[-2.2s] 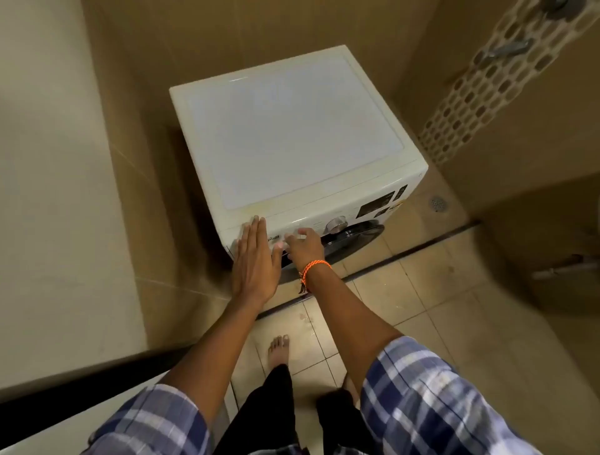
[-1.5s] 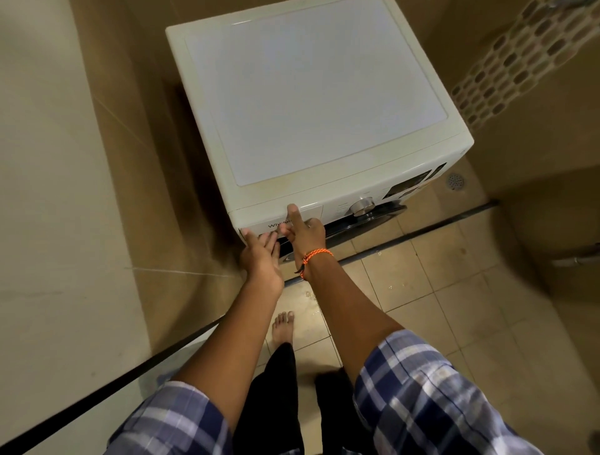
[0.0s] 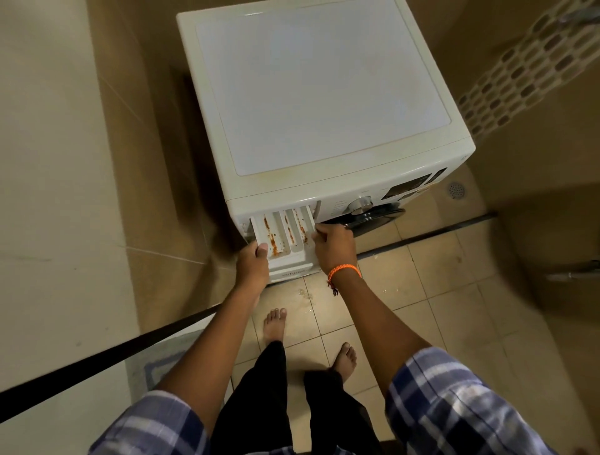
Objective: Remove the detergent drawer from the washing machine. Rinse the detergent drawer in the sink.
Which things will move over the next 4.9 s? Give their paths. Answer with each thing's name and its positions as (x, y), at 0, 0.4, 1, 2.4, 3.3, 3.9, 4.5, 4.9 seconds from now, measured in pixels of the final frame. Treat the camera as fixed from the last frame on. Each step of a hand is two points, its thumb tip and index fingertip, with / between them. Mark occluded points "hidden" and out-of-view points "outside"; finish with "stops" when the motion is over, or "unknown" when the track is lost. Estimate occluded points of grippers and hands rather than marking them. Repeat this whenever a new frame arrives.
white detergent drawer: (285, 235) (286, 237) (286, 248) (529, 274) outside outside outside outside
left hand: (263, 244)/(266, 240) (264, 243)/(269, 242) (264, 248)/(269, 247) (497, 270)/(497, 265) outside outside outside outside
right hand: (316, 236)/(312, 241) (317, 243)/(308, 208) (316, 244)/(303, 213) (568, 290)/(562, 272) outside outside outside outside

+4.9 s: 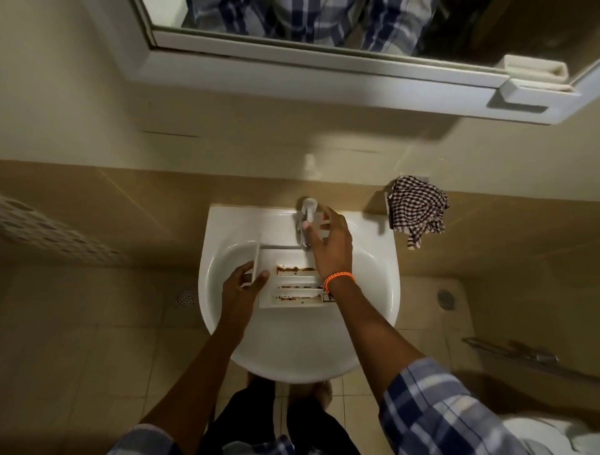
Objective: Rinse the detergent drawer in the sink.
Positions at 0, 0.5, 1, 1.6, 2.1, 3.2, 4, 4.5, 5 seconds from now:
left hand: (266, 272)/(258, 263) (262, 272)/(256, 261) (262, 271)/(255, 260) (262, 273)/(252, 261) (265, 276)/(250, 264) (273, 279)/(254, 262) (271, 265)/(252, 248) (267, 277)/(247, 256) (268, 277)/(251, 254)
right hand: (307, 222)/(320, 207) (311, 214)/(317, 204) (317, 215)/(317, 203) (342, 240)/(332, 241) (283, 274)/(282, 271) (293, 261)/(293, 264) (314, 260)/(312, 260) (312, 262)/(312, 266) (286, 258)/(284, 261)

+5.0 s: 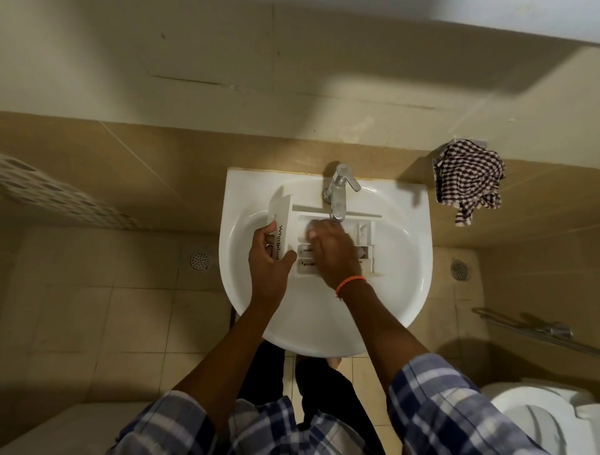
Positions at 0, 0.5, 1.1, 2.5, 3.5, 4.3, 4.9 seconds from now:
white detergent drawer: (327, 245) (328, 244) (329, 245) (326, 247) (296, 249) (356, 253) (339, 262)
left hand: (295, 251)/(276, 226) (295, 252)/(275, 227) (297, 253)/(277, 229) (294, 252)/(276, 226) (293, 266)/(274, 225) (344, 278)/(371, 263) (283, 259)/(293, 255)
right hand: (315, 231)/(311, 233) (315, 237)/(325, 238) (332, 241)/(344, 235) (344, 237)/(342, 236) (334, 245)/(321, 239) (350, 279)/(379, 231) (376, 268)/(395, 258)

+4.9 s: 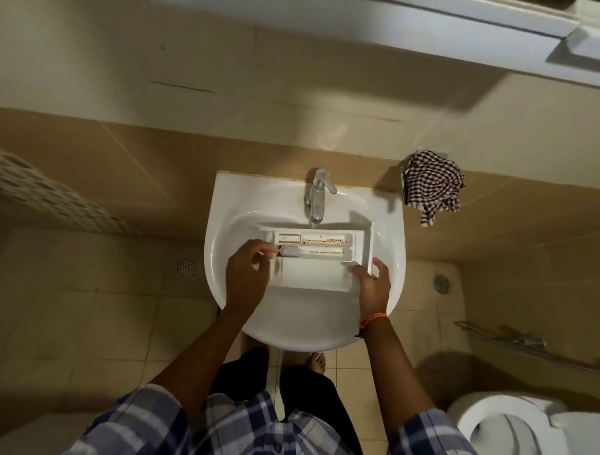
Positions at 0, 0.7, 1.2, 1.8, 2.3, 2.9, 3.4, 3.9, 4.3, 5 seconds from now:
white detergent drawer: (317, 258) (301, 240) (302, 246) (302, 251) (308, 246) (304, 251) (296, 251) (297, 245) (297, 245) (306, 234)
left hand: (264, 253)/(273, 250) (274, 236)/(277, 238) (261, 245)/(280, 248) (263, 254)/(282, 255) (266, 240)/(287, 245) (264, 251)/(285, 254) (258, 249)/(281, 253) (264, 240)/(280, 244) (263, 241)/(274, 243) (268, 213)/(281, 221)
right hand: (350, 264)/(369, 258) (327, 252)/(335, 260) (303, 234)/(311, 233) (307, 240)/(309, 236) (309, 238)/(310, 232) (318, 245)/(319, 242) (289, 243)/(292, 234) (334, 227)/(319, 223) (331, 227)/(317, 225) (311, 251)/(317, 238)

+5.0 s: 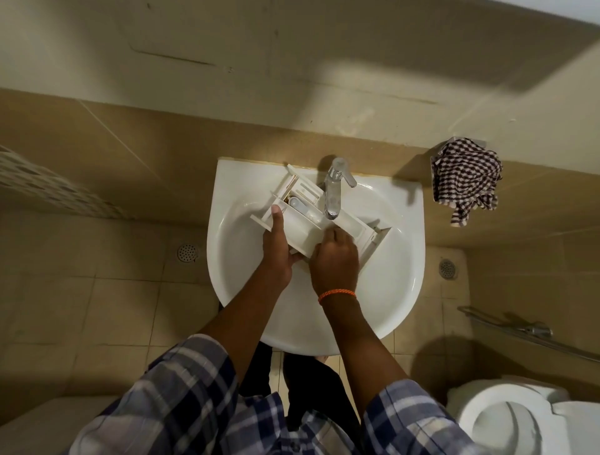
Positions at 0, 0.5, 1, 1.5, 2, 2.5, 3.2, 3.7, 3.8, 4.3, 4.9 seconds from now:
white detergent drawer: (319, 230) (316, 233) (321, 249) (322, 250) (316, 243) (310, 233) (319, 253) (311, 248) (313, 247) (324, 251) (325, 252)
left hand: (278, 207)/(291, 213) (273, 216)/(285, 220) (278, 250)/(298, 250) (279, 254)/(302, 255) (273, 244)/(278, 244) (271, 223)/(275, 226) (275, 261)/(304, 258) (266, 252)/(290, 252) (268, 248)/(291, 249) (293, 265)/(308, 264) (275, 251)/(304, 255)
right hand: (324, 249)/(330, 234) (315, 247)/(315, 224) (343, 247)/(332, 251) (337, 232)/(329, 234) (335, 243)/(330, 245) (348, 233)/(334, 224) (318, 249)/(309, 247) (312, 256)/(307, 246) (328, 258)/(325, 252) (290, 245)/(302, 242) (302, 247)/(303, 249)

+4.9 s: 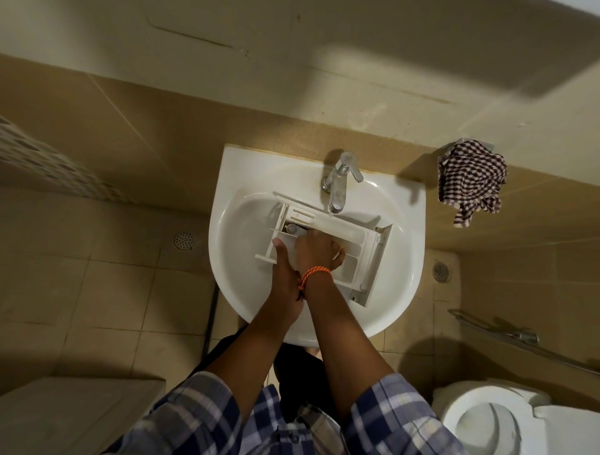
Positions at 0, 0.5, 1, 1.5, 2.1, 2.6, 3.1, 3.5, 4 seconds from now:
white detergent drawer: (326, 246) (322, 239) (304, 240) (308, 242) (307, 227) (315, 221) (318, 215) (316, 220) (311, 222)
left hand: (277, 241)/(305, 247) (296, 234)/(283, 229) (284, 232)/(262, 226) (291, 229)/(274, 218) (307, 226)/(277, 207) (301, 211)/(287, 203) (297, 199)/(290, 194) (294, 210)/(285, 198) (291, 218)/(276, 200)
right hand: (304, 239)/(305, 242) (334, 228)/(322, 240) (353, 251)/(340, 239) (349, 225)/(338, 220) (346, 206)/(340, 209) (354, 210)/(345, 207) (362, 226)/(347, 220) (332, 251)/(322, 217) (318, 248)/(308, 218)

